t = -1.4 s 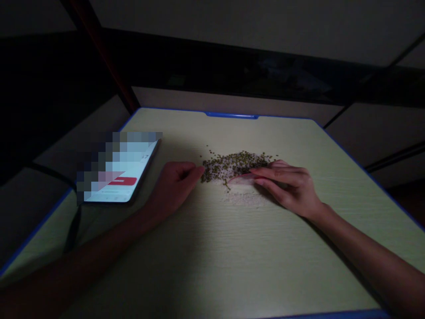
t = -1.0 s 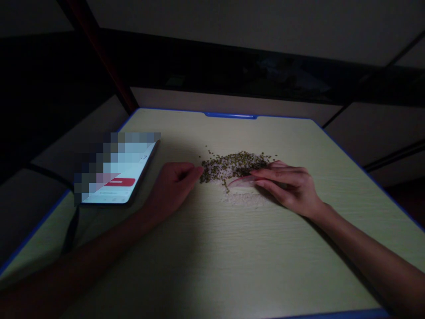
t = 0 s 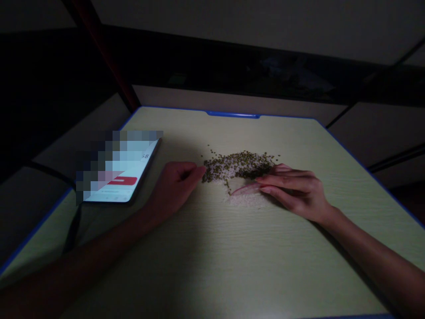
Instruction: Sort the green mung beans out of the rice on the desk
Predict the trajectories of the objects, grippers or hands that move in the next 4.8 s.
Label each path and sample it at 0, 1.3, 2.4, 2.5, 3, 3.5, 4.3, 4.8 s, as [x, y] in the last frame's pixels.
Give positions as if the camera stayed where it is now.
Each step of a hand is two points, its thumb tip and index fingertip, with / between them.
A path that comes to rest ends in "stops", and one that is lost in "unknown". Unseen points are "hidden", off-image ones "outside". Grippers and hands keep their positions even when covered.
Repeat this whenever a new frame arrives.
metal tweezers: [258, 186] [259, 180] [260, 178] [260, 177] [258, 177] [256, 177] [259, 176] [253, 175]
right hand: [263, 190]/[252, 181] [261, 185]/[251, 175] [263, 184]/[252, 173] [264, 184]/[252, 173] [262, 182]/[250, 172] [259, 183]/[247, 173] [258, 180]/[248, 170] [254, 181]/[243, 171]

